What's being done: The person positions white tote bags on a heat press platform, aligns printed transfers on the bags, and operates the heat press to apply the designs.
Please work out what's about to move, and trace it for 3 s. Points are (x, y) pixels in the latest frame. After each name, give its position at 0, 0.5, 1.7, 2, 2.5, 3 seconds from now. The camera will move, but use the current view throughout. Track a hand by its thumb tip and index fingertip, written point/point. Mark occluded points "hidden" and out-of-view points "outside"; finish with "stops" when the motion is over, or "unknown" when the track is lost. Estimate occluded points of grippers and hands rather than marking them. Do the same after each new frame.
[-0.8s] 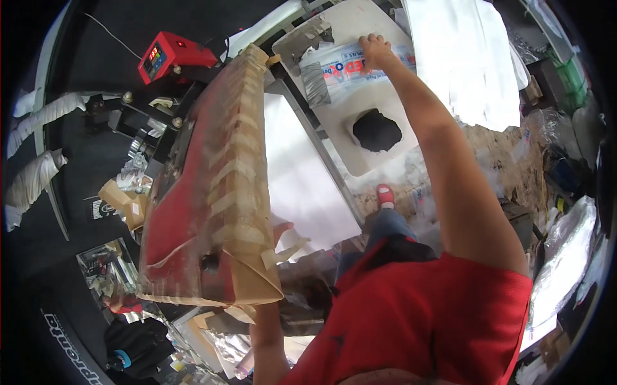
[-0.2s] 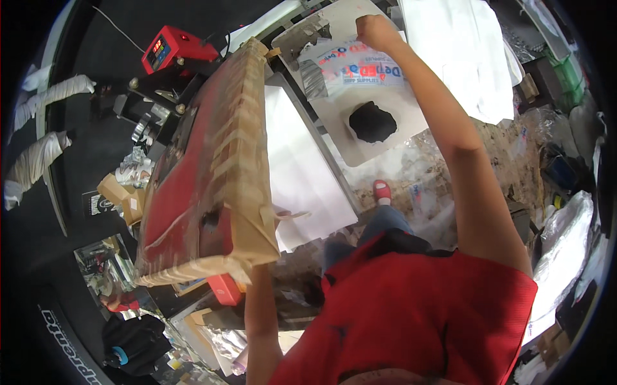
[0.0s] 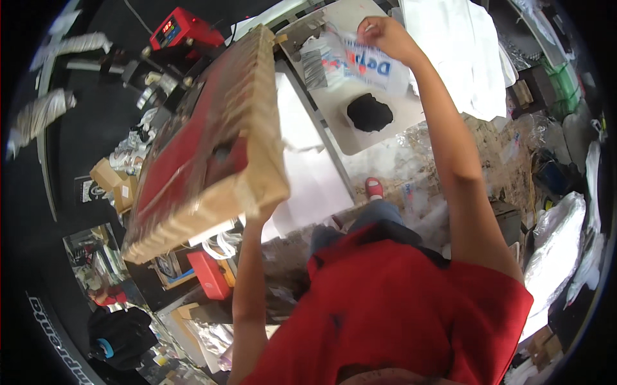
translucent printed DepED transfer sheet: (366, 62) (275, 226) (235, 257) (244, 247) (269, 160) (271, 154)
left hand: (291, 196)/(256, 167) (249, 220)/(246, 204) (213, 281)/(207, 287) (211, 271)/(205, 274) (239, 184)/(231, 179) (288, 187)/(269, 170)
right hand: (363, 45)/(361, 40) (330, 219)/(325, 207) (309, 230)/(302, 231) (311, 223)/(301, 220) (308, 135)/(314, 122) (306, 126)/(314, 114)

